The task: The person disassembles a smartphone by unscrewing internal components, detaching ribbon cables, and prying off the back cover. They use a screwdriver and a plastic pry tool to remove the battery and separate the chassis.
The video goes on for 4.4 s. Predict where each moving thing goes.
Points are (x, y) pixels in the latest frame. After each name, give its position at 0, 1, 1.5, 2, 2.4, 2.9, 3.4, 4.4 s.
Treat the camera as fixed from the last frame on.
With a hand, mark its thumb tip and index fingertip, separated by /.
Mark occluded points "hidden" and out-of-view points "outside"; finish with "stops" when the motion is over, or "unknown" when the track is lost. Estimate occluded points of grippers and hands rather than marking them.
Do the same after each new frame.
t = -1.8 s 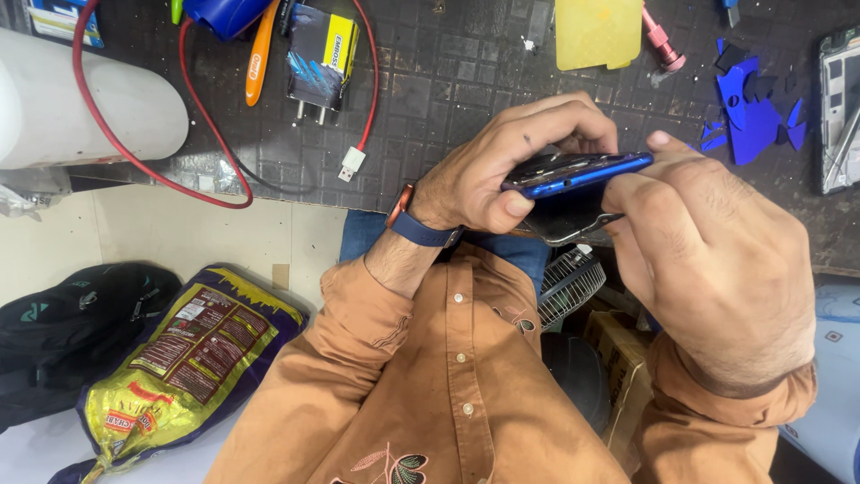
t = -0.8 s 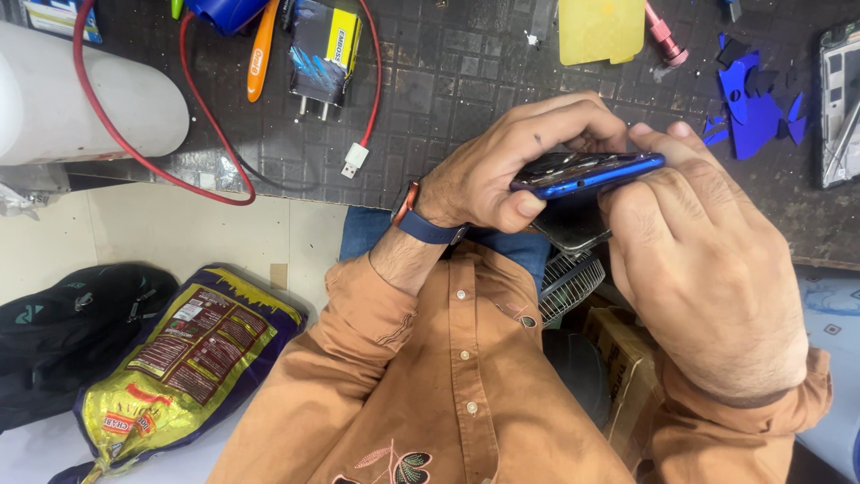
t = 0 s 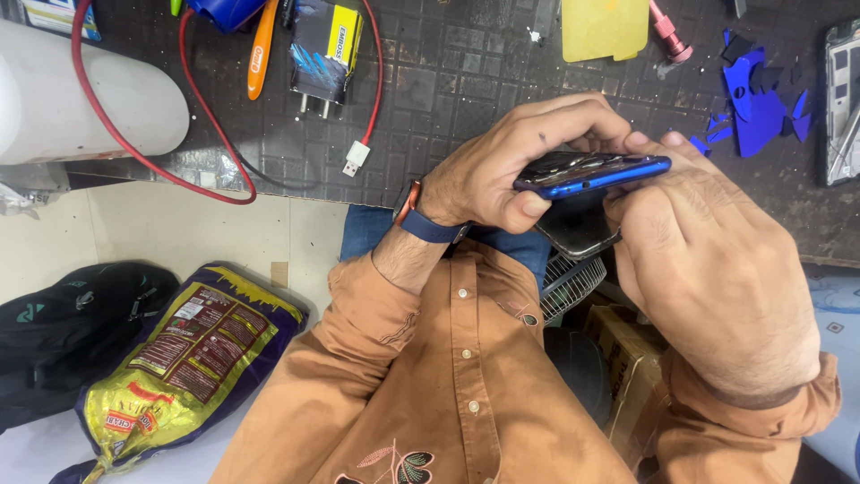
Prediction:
blue smartphone body: (593, 172) (590, 160) (588, 119) (561, 107) (557, 105) (554, 101) (529, 93) (513, 99)
silver-backed phone display panel: (579, 226) (572, 228) (566, 238) (566, 239) (563, 242) (556, 246) (562, 244) (552, 262)
left hand: (541, 213)/(614, 148) (532, 195)/(612, 139) (516, 155)/(619, 104) (495, 122)/(591, 84) (491, 117)/(583, 72) (493, 100)/(582, 71) (473, 46)/(564, 61) (442, 25)/(559, 63)
right hand: (626, 198)/(635, 201) (634, 232)/(633, 234) (612, 264)/(621, 267) (578, 250)/(603, 256) (576, 273)/(595, 271) (580, 298)/(592, 288) (593, 296)/(614, 284) (584, 327)/(597, 316)

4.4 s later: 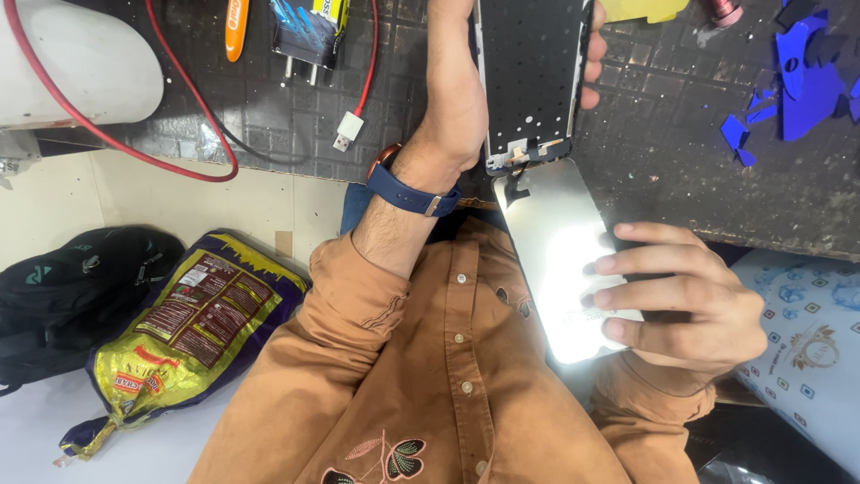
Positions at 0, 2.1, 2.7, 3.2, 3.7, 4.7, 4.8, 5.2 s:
blue smartphone body: (531, 70) (541, 84) (609, 81) (561, 116) (549, 125) (548, 116) (552, 121) (559, 121)
silver-backed phone display panel: (564, 258) (541, 92) hidden hidden hidden hidden hidden hidden
pink precision screwdriver: (723, 9) hidden hidden hidden hidden hidden hidden (743, 156)
left hand: outside/(588, 26) outside/(586, 44) outside/(528, 3) (557, 161)/outside (525, 185)/(564, 49) (613, 157)/(608, 135) (598, 153)/(594, 127) (565, 156)/(615, 118)
right hand: (594, 332)/(610, 320) (643, 20)/outside (609, 119)/(640, 106) (581, 138)/(583, 150) (576, 183)/(555, 159) unknown

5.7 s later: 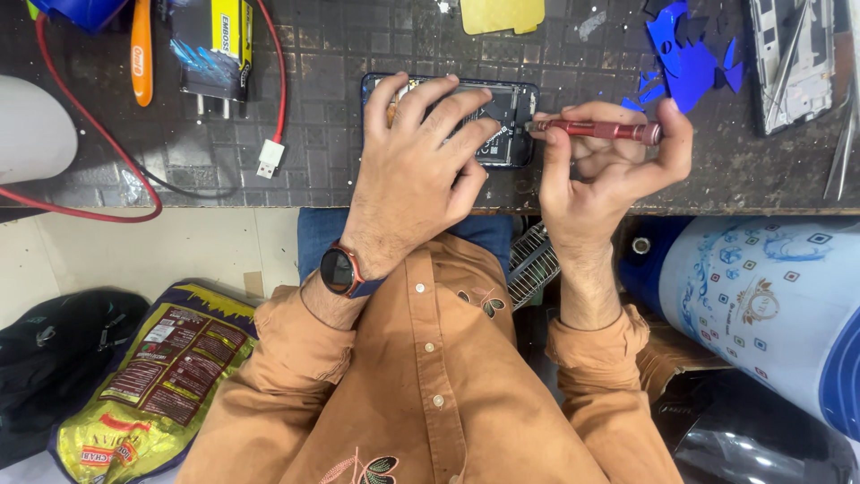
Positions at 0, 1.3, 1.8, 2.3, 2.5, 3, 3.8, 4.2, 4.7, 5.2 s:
pink precision screwdriver: (598, 129) (582, 124) (561, 120) (556, 120) (562, 121) (541, 121) (543, 121) (536, 130) (539, 123) (537, 122)
left hand: (471, 158)/(487, 125) (470, 156)/(485, 123) (468, 156)/(483, 124) (469, 157)/(483, 125) (469, 158)/(484, 124) (469, 160)/(483, 126) (465, 155)/(482, 125) (458, 153)/(451, 65) (463, 151)/(452, 69) (466, 151)/(476, 97)
right hand: (555, 109)/(674, 88) (547, 122)/(594, 96) (571, 119)/(568, 118) (560, 121)/(557, 108) (548, 131)/(557, 110) (546, 116)/(543, 94) (552, 131)/(556, 96) (545, 121)/(550, 106) (544, 133)/(551, 88) (544, 117)/(556, 101)

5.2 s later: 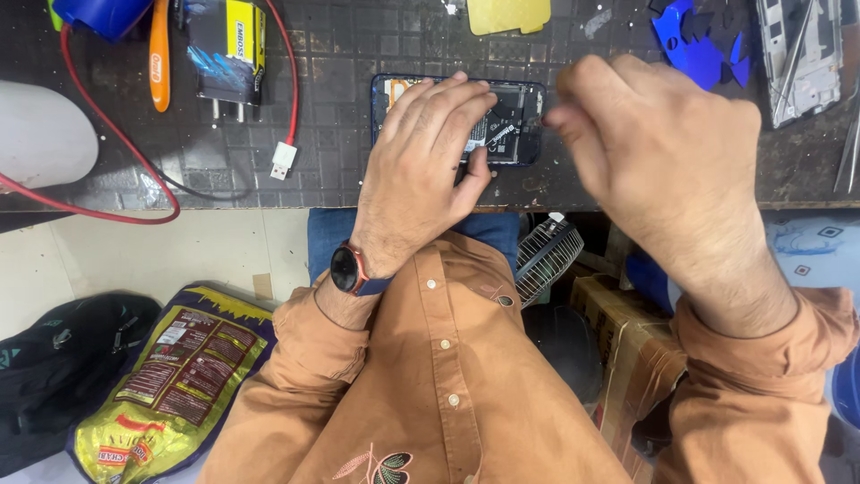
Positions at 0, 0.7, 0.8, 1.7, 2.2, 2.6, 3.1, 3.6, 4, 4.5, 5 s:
pink precision screwdriver: (551, 120) (572, 120) (576, 121) (573, 124) (591, 113) (603, 100) (624, 109) (598, 99) (568, 88) (586, 97) (586, 89)
right hand: (557, 114)/(570, 99) (570, 130)/(567, 103) (566, 140)/(568, 92) (576, 136)/(569, 105) (591, 120)/(601, 86) (620, 86)/(655, 76) (574, 104)/(669, 87) (558, 92)/(641, 65) (548, 86)/(588, 43) (564, 86)/(611, 65) (578, 95)/(589, 81)

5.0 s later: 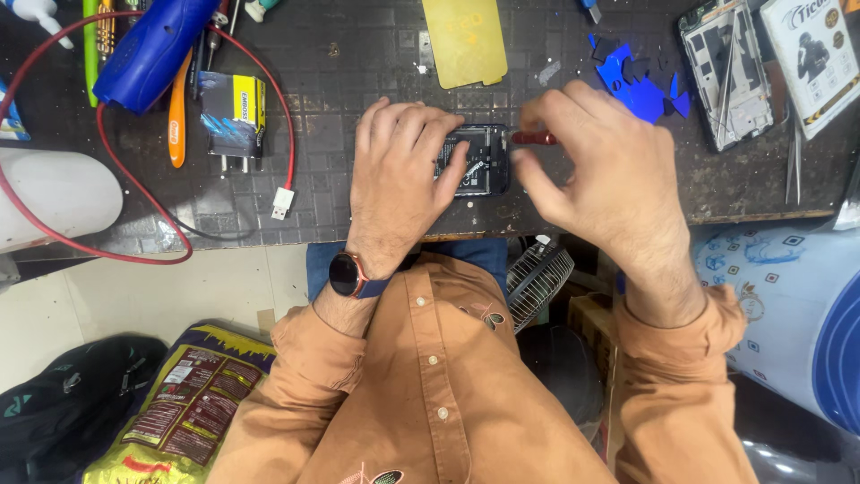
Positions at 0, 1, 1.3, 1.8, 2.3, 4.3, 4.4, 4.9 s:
blue smartphone body: (437, 160) (436, 159) (437, 158) (438, 157) (437, 163) (420, 132) (420, 116) (460, 169)
pink precision screwdriver: (537, 137) (524, 133) (541, 127) (548, 127) (600, 102) (787, 227) (638, 248) (546, 244)
white Ticon screen protector pack: (814, 60) (814, 60) (814, 60) (814, 60) (814, 60) (767, 108) (597, 141) (511, 157)
left hand: (463, 145)/(455, 119) (464, 145)/(454, 118) (464, 144)/(456, 116) (464, 144)/(456, 117) (499, 131)/(495, 113) (405, 185)/(407, 82) (401, 179)/(397, 71) (444, 212)/(461, 124)
right hand: (532, 142)/(538, 131) (528, 131)/(539, 108) (535, 143)/(548, 104) (535, 129)/(553, 97) (607, 94)/(640, 73) (732, 193)/(726, 198) (635, 207)/(633, 218) (535, 238)/(546, 210)

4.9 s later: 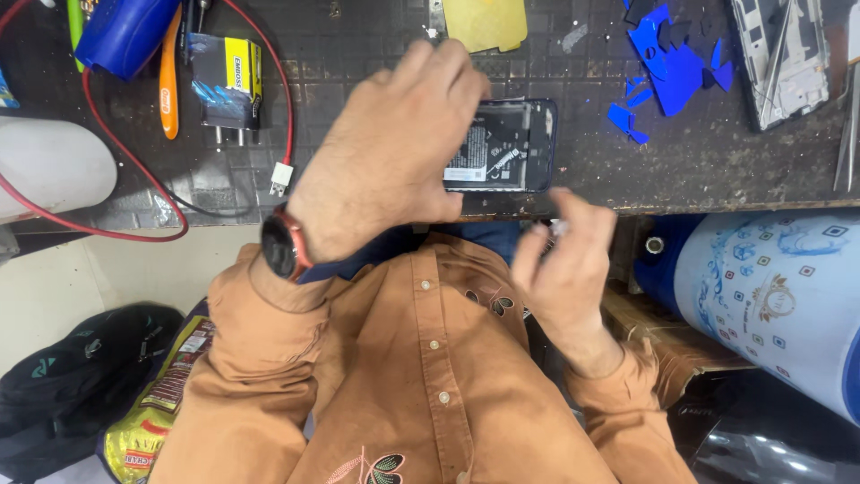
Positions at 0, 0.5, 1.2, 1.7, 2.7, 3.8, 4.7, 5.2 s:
blue smartphone body: (464, 145) (453, 150) (441, 149) (437, 151) (427, 146) stops
pink precision screwdriver: (556, 230) (632, 205) (599, 146) (590, 150) (538, 150) stops
white Ticon screen protector pack: (523, 132) (437, 147) stops
yellow plastic sheet: (485, 23) (485, 23) (485, 23) (485, 23) (485, 23) (485, 23) outside hidden
left hand: (446, 192)/(465, 94) (475, 197)/(486, 88) (473, 201)/(490, 105) (472, 199)/(493, 104) (460, 194)/(486, 110) (473, 196)/(479, 105) (482, 57)/outside outside
right hand: (545, 223)/(558, 192) (645, 203)/(671, 194) (560, 138)/(673, 127) (558, 139)/(653, 126) (548, 148)/(557, 147) (535, 165)/(541, 107) (524, 137)/(546, 115) (537, 140)/(552, 131)

